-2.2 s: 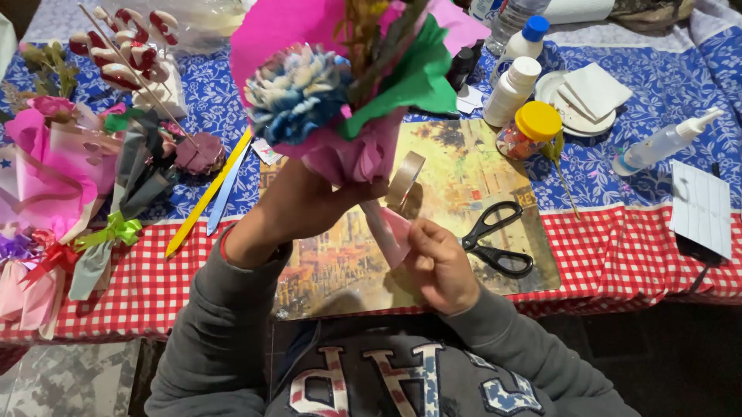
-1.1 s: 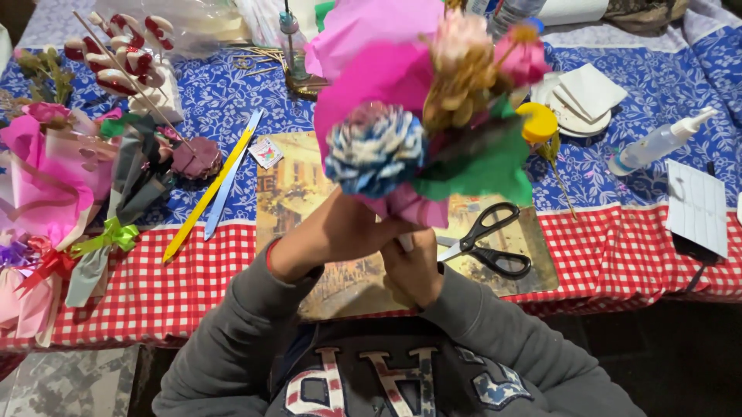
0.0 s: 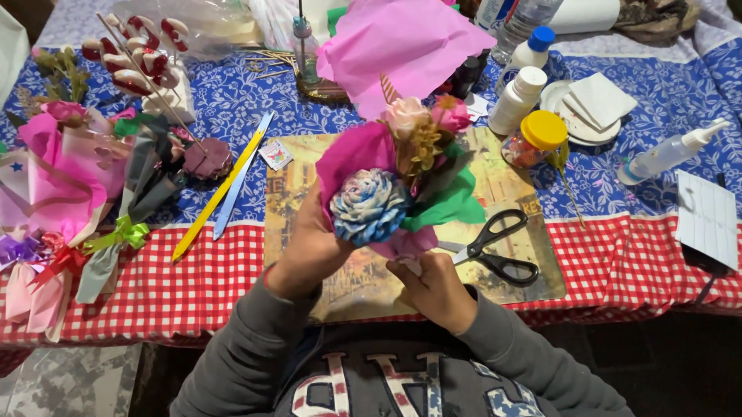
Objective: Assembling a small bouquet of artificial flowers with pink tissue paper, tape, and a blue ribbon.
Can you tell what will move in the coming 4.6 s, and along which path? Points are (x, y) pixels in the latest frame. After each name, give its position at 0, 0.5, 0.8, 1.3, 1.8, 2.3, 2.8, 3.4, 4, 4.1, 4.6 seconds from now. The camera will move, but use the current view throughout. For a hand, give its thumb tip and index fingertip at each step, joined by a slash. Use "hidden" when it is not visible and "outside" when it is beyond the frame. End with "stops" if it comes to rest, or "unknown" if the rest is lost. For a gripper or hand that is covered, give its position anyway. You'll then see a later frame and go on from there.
pink-wrapped bouquet with blue and pink flowers: (397, 191) (392, 200) (408, 207) (412, 213) (409, 235) (448, 264) (426, 239) (420, 209) (419, 198) (418, 197) (394, 207)
left hand: (386, 227)/(369, 153) (354, 167)/(374, 166) (345, 159)/(376, 152) (366, 178)/(386, 165) (359, 172)/(376, 171) (401, 221)/(407, 210) (361, 194)/(370, 188) (351, 261)/(390, 204) (420, 267)/(415, 214) (418, 266)/(419, 221) (402, 281)/(403, 215)
right hand: (390, 266)/(402, 282) (404, 281)/(408, 283) (419, 273)/(424, 300) (409, 293)/(418, 253) (415, 313)/(404, 284) (423, 314)/(410, 293) (426, 309)/(412, 278) (439, 310)/(400, 263) (440, 273)/(408, 293) (441, 275)/(394, 277) (408, 275)/(387, 289)

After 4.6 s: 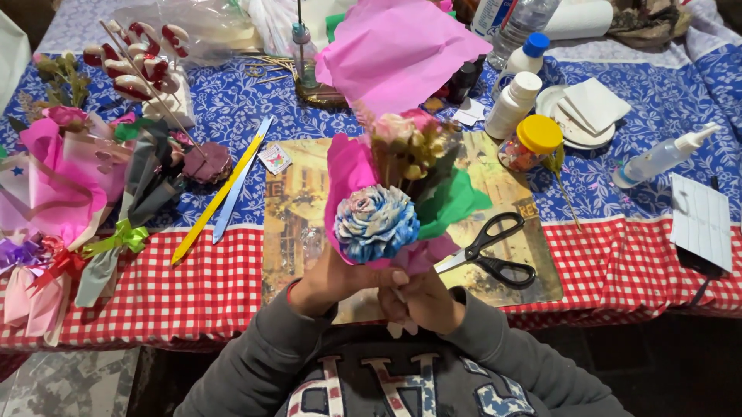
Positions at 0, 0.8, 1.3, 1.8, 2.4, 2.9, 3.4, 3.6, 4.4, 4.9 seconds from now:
pink-wrapped bouquet with blue and pink flowers: (394, 206) (399, 214) (395, 204) (391, 212) (395, 206) (399, 205) (415, 209) (414, 209) (420, 208) (407, 210)
left hand: (402, 279)/(403, 214) (392, 261)/(394, 205) (398, 269)/(395, 211) (405, 283)/(400, 235) (409, 266)/(382, 199) (415, 270)/(386, 204) (424, 276)/(418, 241) (419, 272)/(416, 244) (427, 268)/(428, 249) (424, 263)/(417, 242)
right hand: (408, 275)/(387, 288) (391, 274)/(377, 295) (382, 281)/(358, 273) (412, 270)/(404, 254) (406, 236)/(409, 213) (410, 232)/(413, 229) (420, 256)/(424, 256) (408, 268)/(417, 266) (395, 277)/(406, 275) (406, 288)/(411, 280)

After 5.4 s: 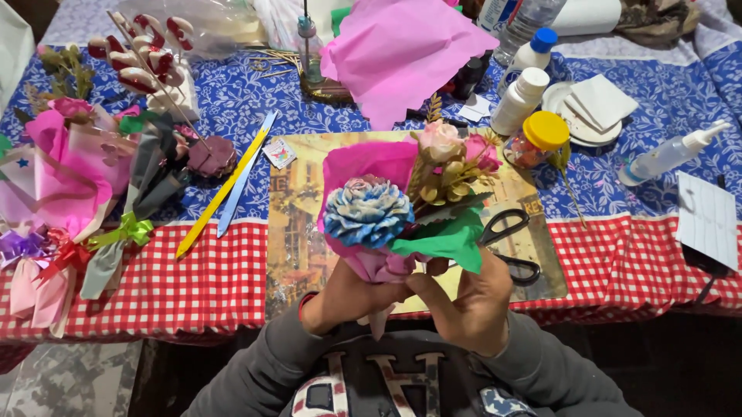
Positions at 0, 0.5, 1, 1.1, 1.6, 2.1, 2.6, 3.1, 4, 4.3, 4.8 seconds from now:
pink-wrapped bouquet with blue and pink flowers: (394, 214) (397, 223) (408, 255) (409, 265) (420, 287) (424, 286) (427, 293) (427, 291) (406, 274) (355, 258) (347, 298)
left hand: (404, 289)/(408, 275) (404, 287)/(414, 267) (393, 318)/(407, 276) (385, 326)/(405, 291) (385, 339)/(412, 292) (385, 345)/(411, 301) (389, 346)/(413, 308) (385, 345)/(408, 303) (366, 346)/(391, 307) (336, 338)/(354, 288) (310, 359)/(325, 335)
right hand: (414, 276)/(422, 248) (419, 275)/(431, 254) (640, 166)/(594, 160) (597, 160)/(552, 96) (435, 279)/(392, 222) (408, 226)/(393, 224) (377, 261)/(362, 251) (363, 247)/(361, 246) (433, 133)/(411, 151) (428, 192)/(405, 197) (449, 253)/(419, 235)

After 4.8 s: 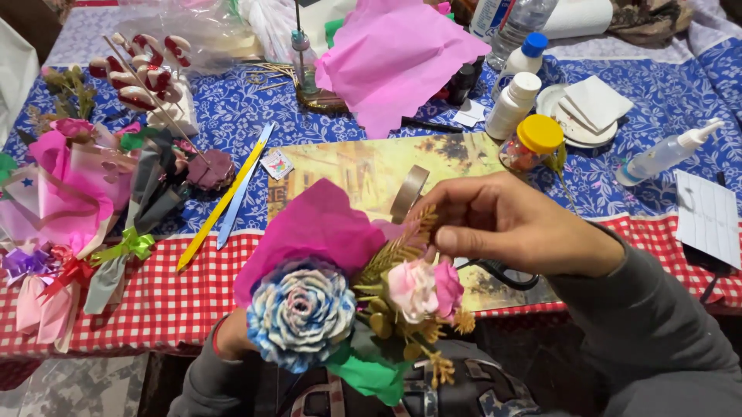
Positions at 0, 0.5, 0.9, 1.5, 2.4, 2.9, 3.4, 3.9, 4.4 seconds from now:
pink-wrapped bouquet with blue and pink flowers: (342, 290) (354, 305) (359, 288) (369, 260) (369, 232) (373, 235) (381, 243) (384, 232) (387, 224)
left hand: (308, 353)/(322, 328) (311, 349)/(327, 276) (328, 337)/(346, 259) (338, 325)/(358, 280) (348, 309)/(348, 298) (353, 310)/(354, 288) (352, 315)/(368, 268) (364, 309)/(370, 272) (374, 302)/(378, 264)
right hand: (438, 239)/(410, 224) (415, 215)/(390, 211) (407, 232)/(380, 204) (409, 179)/(393, 181) (405, 183)/(379, 179) (411, 196)/(387, 190) (413, 208)/(400, 208) (412, 202)/(399, 194) (424, 196)/(416, 182)

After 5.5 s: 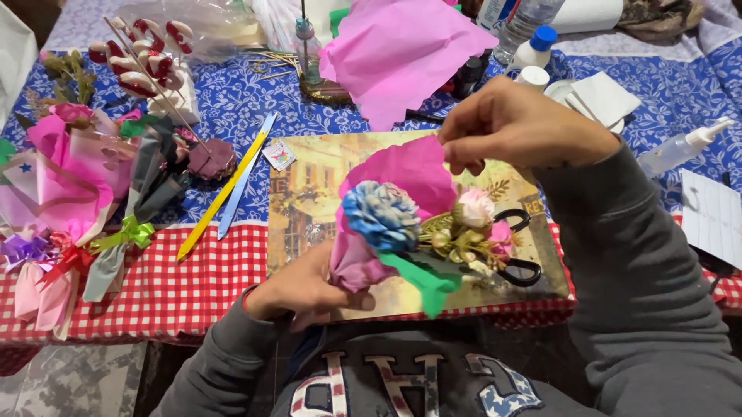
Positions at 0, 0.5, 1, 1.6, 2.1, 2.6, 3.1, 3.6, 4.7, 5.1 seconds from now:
pink-wrapped bouquet with blue and pink flowers: (400, 220) (377, 208) (373, 210) (356, 218) (371, 218) (361, 212) (357, 213) (362, 213) (385, 213) (378, 209)
left hand: (373, 304)/(386, 265) (359, 312)/(371, 273) (373, 284)/(380, 271) (378, 279)/(381, 266) (400, 275)/(406, 236) (382, 283)/(378, 280) (383, 281)/(363, 284) (381, 280)/(383, 270) (387, 281)/(392, 244) (388, 272)/(390, 234)
right hand: (450, 158)/(439, 160) (415, 260)/(387, 214) (356, 284)/(345, 248) (432, 225)/(448, 177) (407, 226)/(424, 211) (409, 229)/(426, 189) (405, 236)/(424, 216) (415, 230)/(435, 217) (403, 224)/(426, 213) (399, 208)/(417, 206)

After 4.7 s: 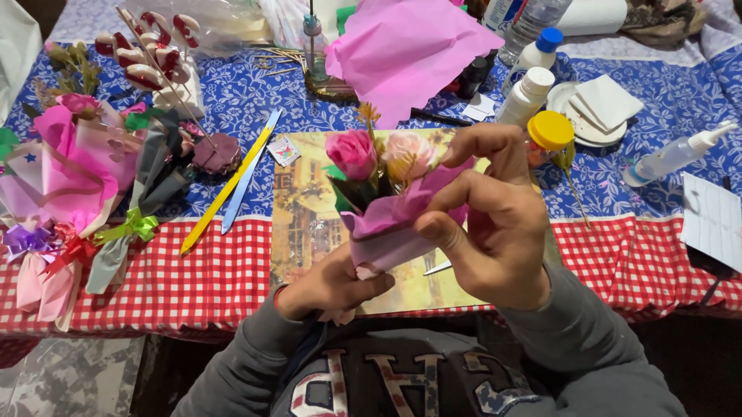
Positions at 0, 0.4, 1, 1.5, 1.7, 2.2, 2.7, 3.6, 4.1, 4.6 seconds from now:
pink-wrapped bouquet with blue and pink flowers: (388, 214) (382, 210) (371, 205) (376, 207) (365, 197) (338, 208) (344, 217) (340, 221) (333, 223) (339, 217)
left hand: (388, 283)/(393, 244) (390, 273)/(392, 235) (381, 278)/(381, 268) (376, 282)/(379, 260) (359, 273)/(359, 257) (352, 264)/(336, 274) (361, 262)/(355, 277) (346, 286)/(320, 286) (338, 296)/(309, 293) (272, 155)/(274, 155)
right hand: (408, 227)/(432, 217) (405, 210)/(422, 208) (412, 235)/(432, 212) (424, 232)/(438, 225) (450, 200)/(451, 187) (451, 250)/(450, 236) (435, 270)/(435, 257) (412, 296)/(411, 287) (411, 301)/(410, 290) (417, 295)/(416, 283)

